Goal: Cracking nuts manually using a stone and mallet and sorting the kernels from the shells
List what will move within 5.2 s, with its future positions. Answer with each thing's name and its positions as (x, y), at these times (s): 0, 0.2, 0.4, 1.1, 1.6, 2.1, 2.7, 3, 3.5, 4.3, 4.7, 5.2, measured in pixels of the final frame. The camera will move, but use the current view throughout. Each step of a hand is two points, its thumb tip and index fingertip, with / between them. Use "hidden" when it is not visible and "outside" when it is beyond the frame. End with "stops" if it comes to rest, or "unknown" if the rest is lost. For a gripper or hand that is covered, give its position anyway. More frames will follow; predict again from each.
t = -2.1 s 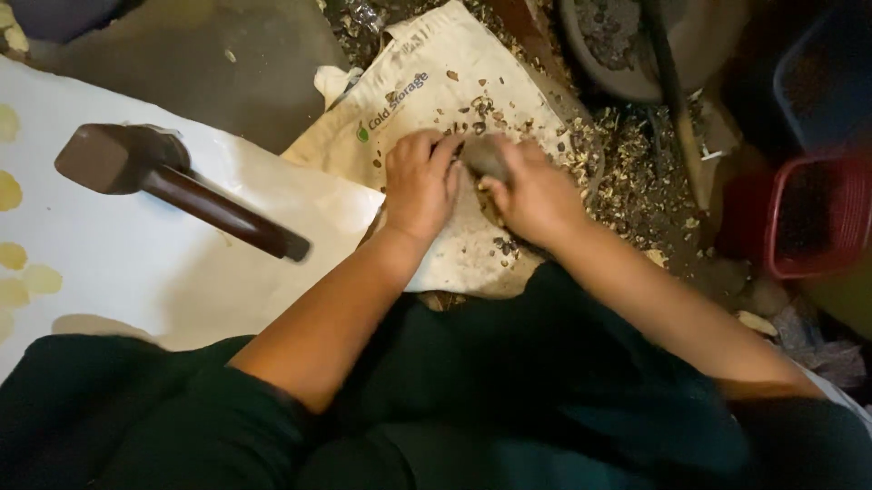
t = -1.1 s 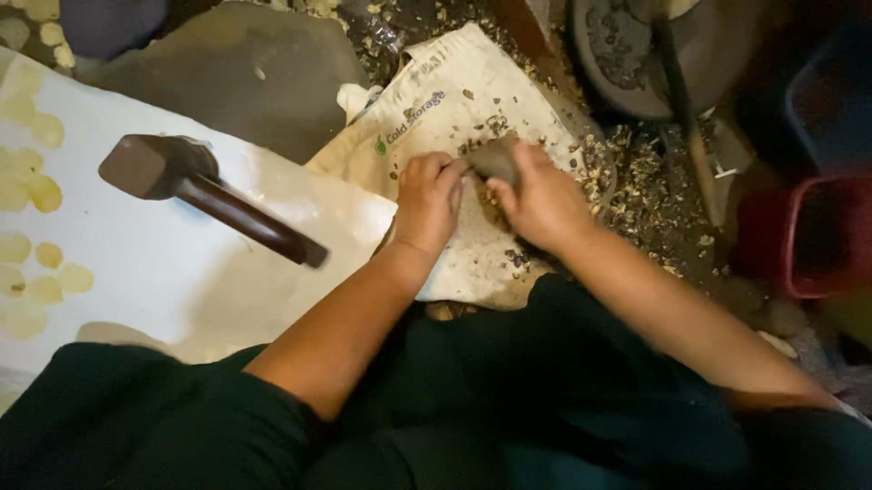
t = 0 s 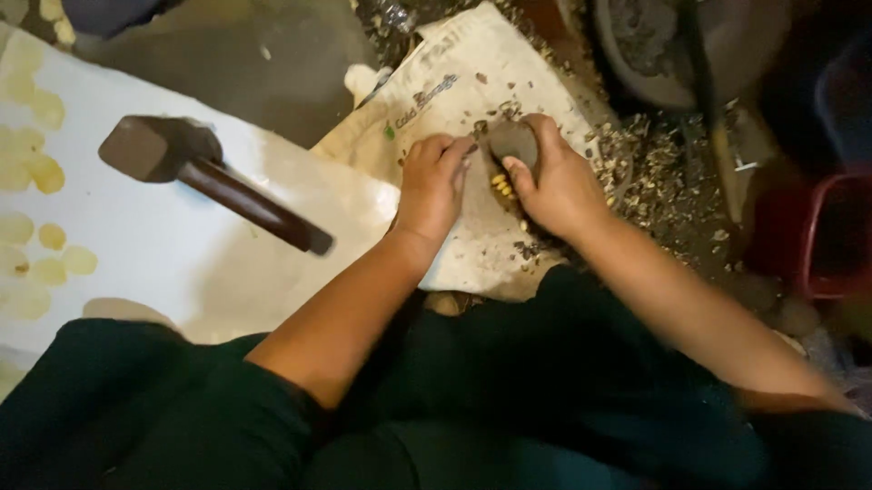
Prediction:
round grey stone: (512, 143) (502, 152) (512, 160) (498, 141) (555, 148) (532, 146) (562, 150) stops
left hand: (463, 165)/(470, 146) (468, 158)/(467, 150) (481, 167)/(476, 153) (453, 168)/(464, 151) (504, 165)/(511, 122) (499, 191)/(480, 139) (461, 176)/(464, 161) (468, 158)/(466, 154) (488, 150)/(499, 142) (479, 172)/(489, 155) (482, 183)/(485, 178) (497, 176)/(502, 174)
right hand: (503, 170)/(521, 136) (497, 176)/(511, 142) (508, 181)/(519, 140) (491, 171)/(511, 139) (547, 172)/(568, 134) (524, 166)/(544, 133) (548, 176)/(564, 135) (489, 186)/(496, 181) (550, 168)/(534, 159) (588, 157)/(575, 146) (529, 226)/(530, 198) (518, 203)/(525, 196)

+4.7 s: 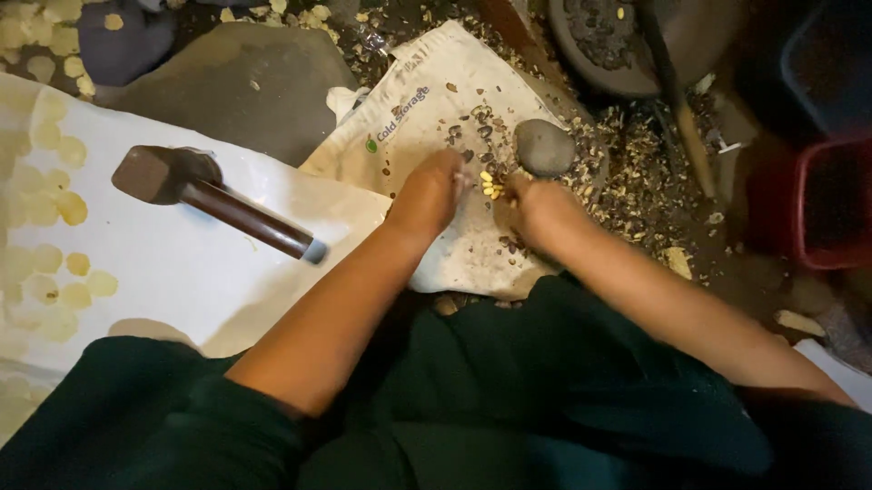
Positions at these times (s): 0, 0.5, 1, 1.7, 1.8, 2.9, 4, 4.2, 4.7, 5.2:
brown square-headed mallet: (196, 191) (196, 191) (196, 191) (196, 191) (196, 191) (196, 191) (224, 46) (234, 135) (204, 161) (189, 130)
handful of yellow kernels: (490, 185) hidden hidden (450, 180) (457, 175) (414, 97) hidden hidden hidden hidden
left hand: (462, 183)/(463, 177) (475, 175)/(481, 173) (471, 166)/(470, 163) (461, 153)/(472, 166) (465, 158)/(473, 173) (416, 37)/(452, 74) (202, 175)/(190, 172) (171, 184)/(162, 181) (137, 194)/(131, 191) (143, 193)/(125, 182)
right hand: (509, 218)/(509, 192) (499, 199)/(506, 191) (501, 200)/(501, 193) (527, 133)/(519, 141) (542, 122)/(536, 141) outside (229, 160)/(261, 145) (233, 190)/(258, 168) (211, 193)/(233, 169) (204, 165)/(226, 133)

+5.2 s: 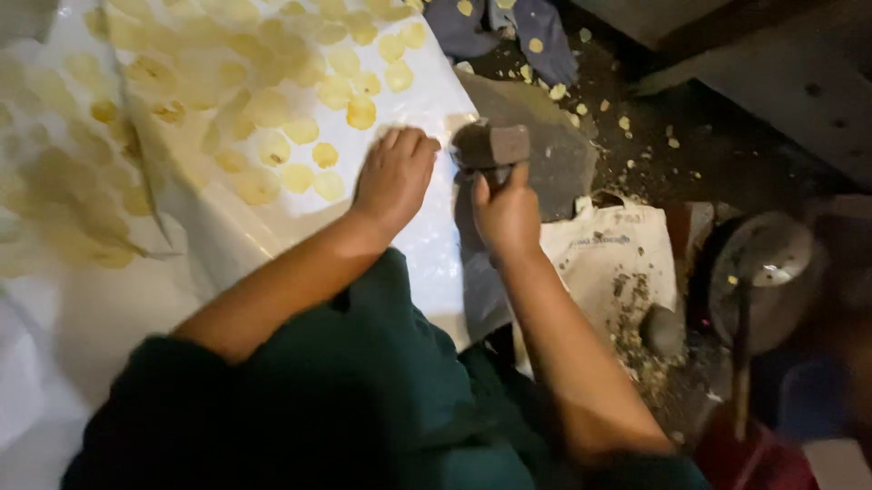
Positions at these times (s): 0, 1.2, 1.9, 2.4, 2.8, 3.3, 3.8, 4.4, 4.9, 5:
brown square-headed mallet: (495, 154) (481, 168) (697, 104) (479, 141) (495, 155) (469, 162) (600, 98) (439, 146) (535, 145) (433, 177)
left hand: (435, 168)/(439, 154) (409, 170)/(412, 161) (444, 144)/(439, 138) (399, 168)/(411, 153) (402, 167)/(401, 141) (376, 193)/(380, 184) (406, 151)/(402, 140) (370, 183)/(377, 172) (379, 175)/(384, 135) (371, 178)/(358, 136)
right hand: (484, 184)/(516, 178) (467, 190)/(496, 183) (652, 120)/(691, 112) (456, 164)/(482, 167) (459, 198)/(490, 190) (445, 194)/(473, 184) (524, 140)/(558, 144) (432, 167)/(458, 161) (464, 191)/(480, 181) (426, 212)/(454, 202)

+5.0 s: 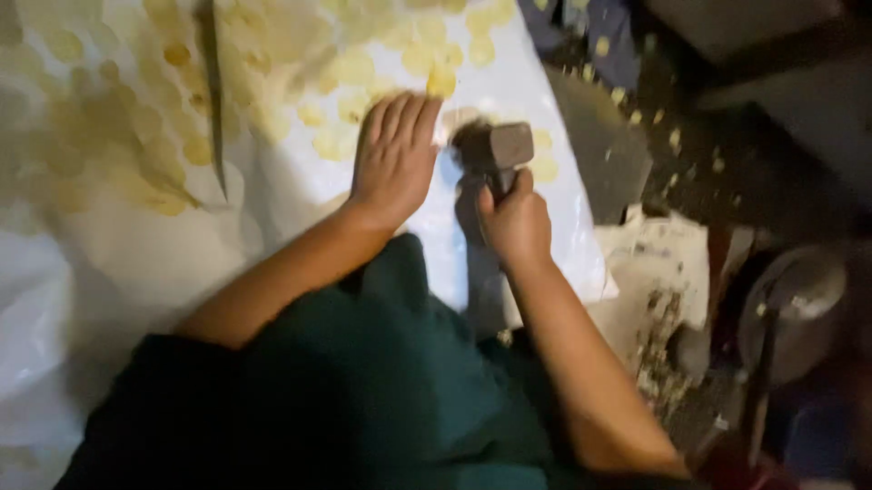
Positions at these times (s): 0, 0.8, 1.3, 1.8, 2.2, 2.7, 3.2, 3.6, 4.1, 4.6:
brown square-headed mallet: (496, 155) (498, 151) (537, 184) (544, 186) (549, 186) (542, 192) (553, 178) (670, 188) (753, 234) (605, 224)
white plastic sheet with yellow discs: (375, 122) (375, 122) (326, 89) (272, 153) (277, 140) (319, 110) (315, 115) (313, 82) (362, 105) (378, 172)
left hand: (440, 146)/(437, 100) (441, 134)/(442, 78) (372, 98)/(347, 41) (25, 372)/outside (54, 272)/(37, 269) (154, 193)/(134, 173) (238, 197)/(252, 198) (301, 198)/(287, 211) (430, 172)/(399, 153) (427, 259)/(437, 239)
right hand: (485, 189)/(513, 183) (486, 184)/(514, 181) (521, 213)/(537, 214) (523, 231)/(567, 219) (532, 247)/(563, 230) (508, 261)/(562, 246) (521, 236)/(546, 228) (614, 235)/(624, 234) (676, 273)/(684, 273) (563, 290)/(579, 271)

